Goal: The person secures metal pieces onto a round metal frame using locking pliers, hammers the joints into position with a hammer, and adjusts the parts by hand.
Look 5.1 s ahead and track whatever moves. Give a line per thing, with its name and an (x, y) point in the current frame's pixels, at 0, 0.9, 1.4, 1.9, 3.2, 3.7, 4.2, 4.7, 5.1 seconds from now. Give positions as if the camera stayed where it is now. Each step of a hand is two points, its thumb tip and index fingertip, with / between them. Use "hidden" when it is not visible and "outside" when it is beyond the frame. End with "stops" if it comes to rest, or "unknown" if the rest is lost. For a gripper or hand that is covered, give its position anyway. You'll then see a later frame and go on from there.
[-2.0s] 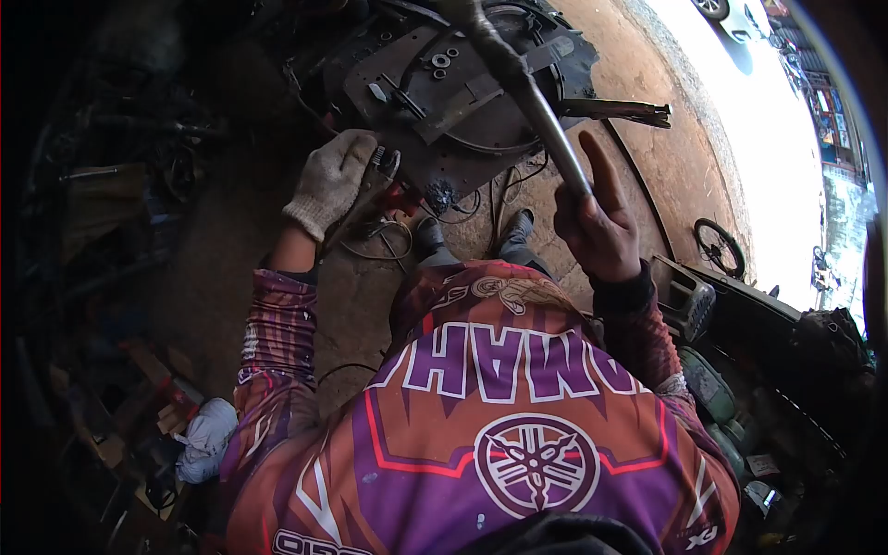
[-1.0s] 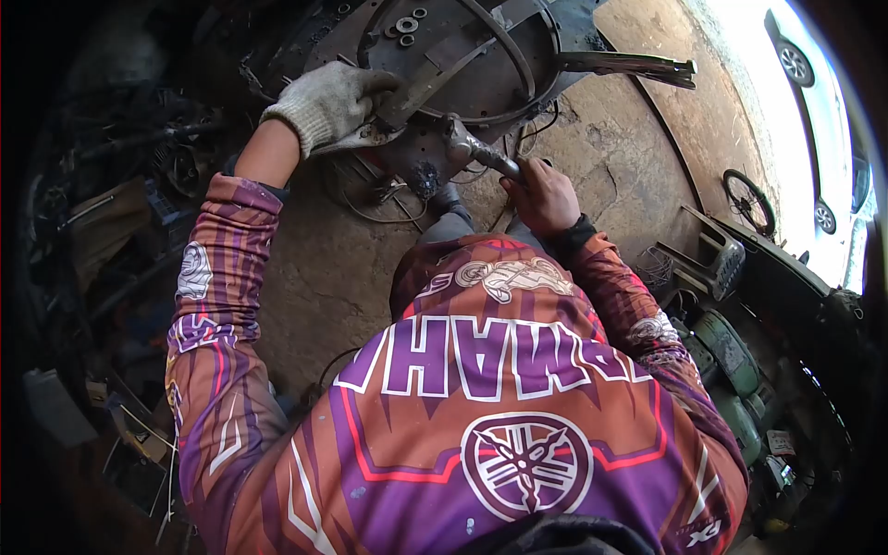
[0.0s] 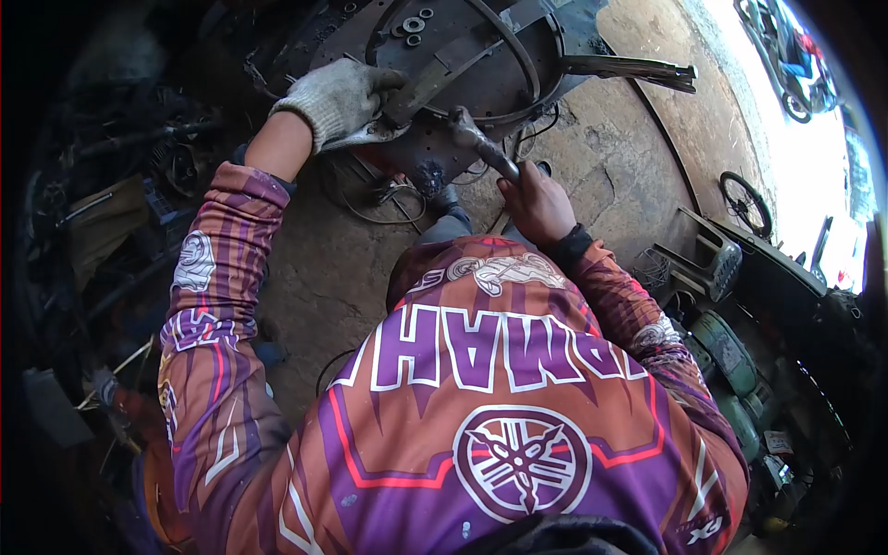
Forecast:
ball-peen hammer with metal handle: (486, 146) (487, 105) hidden hidden (543, 159) (504, 129) (499, 121) (507, 118) (506, 118)
silver locking pliers: (364, 133) (364, 130) (352, 212) (335, 276) (558, 229) (518, 202) (512, 195) stops
left hand: (374, 96)/(397, 78) (370, 96)/(397, 74) (352, 152)/(352, 125) (300, 209)/(327, 192) (567, 175)/(573, 174) (531, 132)/(545, 154) (518, 127)/(544, 142) (527, 132)/(551, 139) (524, 138)/(544, 138)
right hand: (501, 188)/(516, 180) (500, 163)/(510, 145) (373, 16)/(354, 5) (296, 14)/outside (581, 225)/(562, 199) (556, 167)/(533, 169) (541, 145)/(522, 160) (527, 139)/(503, 161) (533, 136)/(505, 167)

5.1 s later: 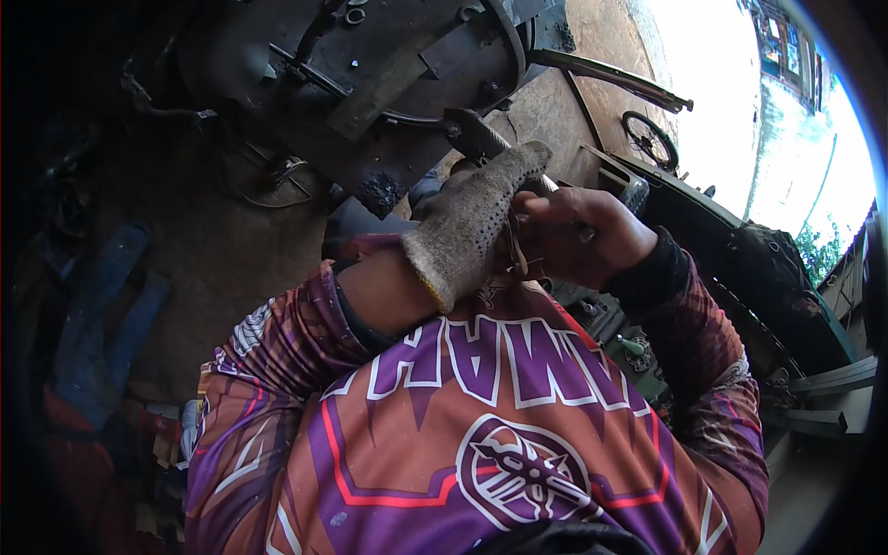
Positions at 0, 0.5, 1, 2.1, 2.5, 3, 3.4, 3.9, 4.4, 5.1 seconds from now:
ball-peen hammer with metal handle: (497, 150) (496, 151) (490, 155) (489, 156) (485, 153) (484, 149) (482, 146) (480, 144) (479, 137) (463, 136)
silver locking pliers: (515, 244) (516, 246) (515, 254) (514, 256) (512, 259) (523, 254) (526, 245) (541, 253) (543, 201) (546, 193)
left hand: (528, 185)/(532, 170) (525, 208)/(533, 165) (517, 213)/(527, 166) (514, 247)/(515, 186) (520, 240)/(514, 185) (516, 255)/(516, 185) (514, 223)/(518, 181) (516, 220)/(527, 172) (505, 153)/(533, 145) (515, 150)/(527, 160)
right hand: (543, 189)/(508, 215) (539, 207)/(509, 225) (518, 254)/(504, 249) (510, 244)/(494, 243) (513, 258)/(496, 244) (508, 264)/(485, 247) (516, 251)/(486, 242) (514, 237)/(505, 242) (511, 149)/(524, 153) outside

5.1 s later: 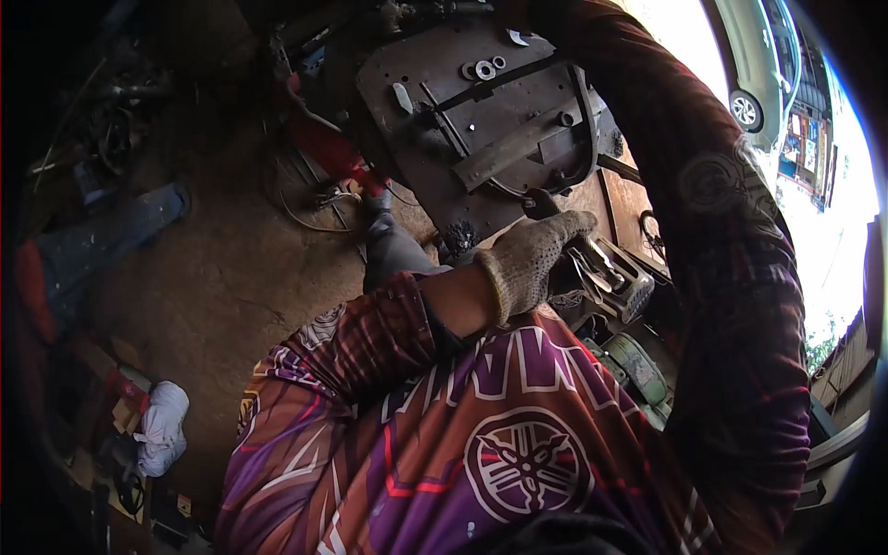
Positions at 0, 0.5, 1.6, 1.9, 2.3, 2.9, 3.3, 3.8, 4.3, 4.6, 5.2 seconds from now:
ball-peen hammer with metal handle: (547, 211) (552, 208) (539, 222) (539, 217) (557, 212) (498, 259) (500, 237) (507, 243) (494, 231) (496, 235) (520, 231)
silver locking pliers: (597, 264) (582, 262) (559, 227) (566, 234) (562, 233) (567, 241) (578, 274) (575, 294) (573, 284) (574, 283) (567, 259)
left hand: (582, 229)/(586, 238) (580, 213)/(582, 223) (590, 234)/(579, 214) (595, 241)/(587, 224) (594, 240)/(585, 219) (607, 248)/(591, 226) (627, 293)/(591, 271) (617, 320)/(587, 286) (615, 309)/(590, 273) (616, 305)/(586, 276) (601, 288)/(579, 247)
right hand: (499, 29)/(502, 15) (622, 61)/(621, 55) (546, 252)/(539, 237) (544, 248)/(539, 243) (556, 242)/(545, 245) (512, 284)/(508, 273) (497, 276)/(496, 268) (493, 276)/(491, 269) (486, 267)/(484, 266) (487, 272)/(483, 273) (513, 263)/(506, 259)

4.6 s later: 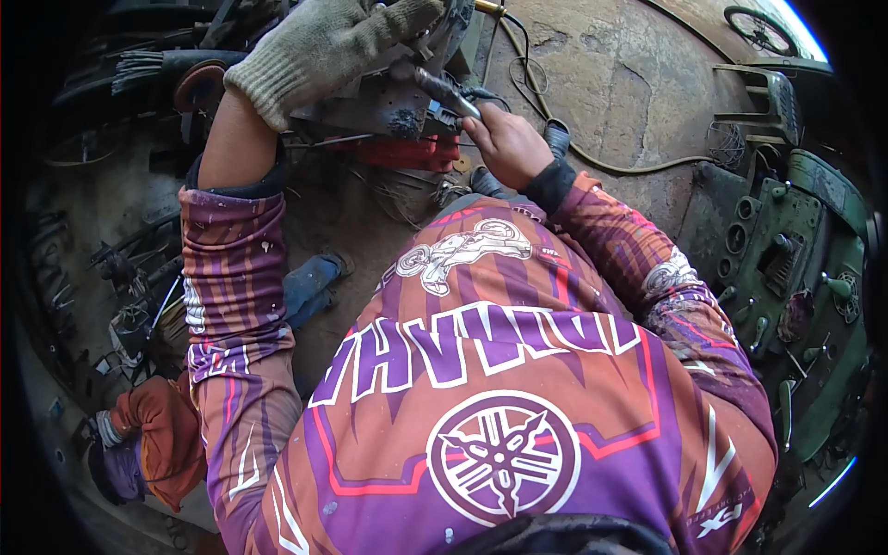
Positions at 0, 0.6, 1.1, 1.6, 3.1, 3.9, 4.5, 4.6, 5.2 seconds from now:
ball-peen hammer with metal handle: (441, 90) (466, 67) (466, 63) (493, 99) (434, 81) (602, 61) outside outside outside
silver locking pliers: (413, 44) (406, 37) (411, 35) (406, 39) (397, 24) (405, 20) stops
left hand: (447, 0)/(424, 25) (418, 14)/(413, 18) (419, 3)/(421, 14) (421, 5)/(420, 13) (416, 7)/(384, 32) (338, 57)/(306, 54) (364, 70)/(338, 80) (373, 62)/(344, 73) (371, 31)/(344, 27)
right hand: (468, 126)/(485, 131) (489, 97)/(502, 103) (487, 94)/(497, 99) (509, 128)/(513, 131) (449, 108)/(468, 115) (613, 80)/(626, 98) outside outside outside

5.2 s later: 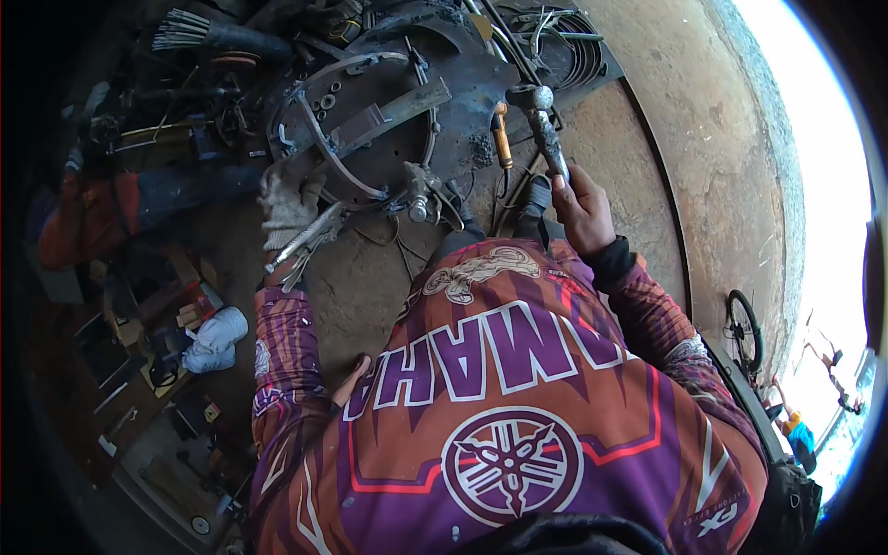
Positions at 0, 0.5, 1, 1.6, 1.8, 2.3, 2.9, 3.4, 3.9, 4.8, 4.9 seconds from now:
ball-peen hammer with metal handle: (547, 136) (526, 102) (535, 113) (514, 124) (509, 123) (509, 120) (501, 121) (633, 62) (503, 54) (490, 101) (486, 76)
left hand: (325, 177)/(315, 153) (299, 197)/(266, 177) (298, 199)/(272, 177) (310, 191)/(292, 171) (308, 191)/(292, 171) (305, 190)/(288, 170) (303, 179)/(293, 164) (304, 180)/(296, 167) (302, 183)/(294, 171) (304, 184)/(294, 170) (295, 181)/(284, 168)
right hand: (554, 178)/(552, 187) (544, 146)/(535, 159) (548, 157)/(535, 158) (523, 163)/(516, 166) (513, 162)/(512, 164) (517, 157)/(514, 162) (508, 157)/(507, 162) (520, 137)/(494, 124) (498, 126)/(498, 132) (503, 140)/(511, 155) (500, 120)/(503, 134)

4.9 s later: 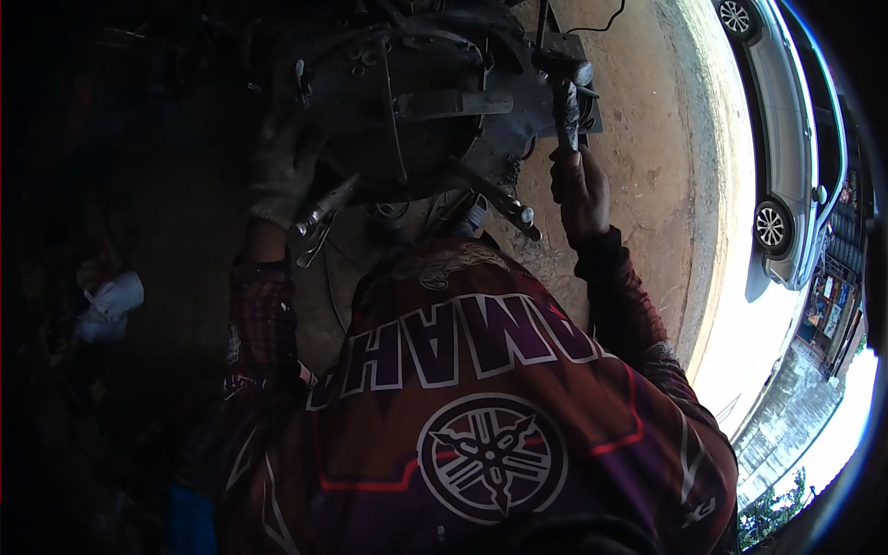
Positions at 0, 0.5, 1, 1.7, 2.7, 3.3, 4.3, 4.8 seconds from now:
ball-peen hammer with metal handle: (568, 110) (299, 94) (261, 175) (274, 163) (286, 159) (276, 153) (277, 154) (263, 152)
left hand: (315, 127)/(304, 107) (251, 29)/(265, 3) (276, 211)/(273, 200) (289, 203)/(275, 204) (271, 200)/(252, 190) (271, 186)/(251, 177) (277, 192)/(256, 181) (264, 192)/(247, 179)
right hand: (570, 151)/(552, 159) (414, 93)/(376, 16) (487, 114)/(485, 87) (487, 117)/(483, 88) (489, 115)/(484, 87) stops

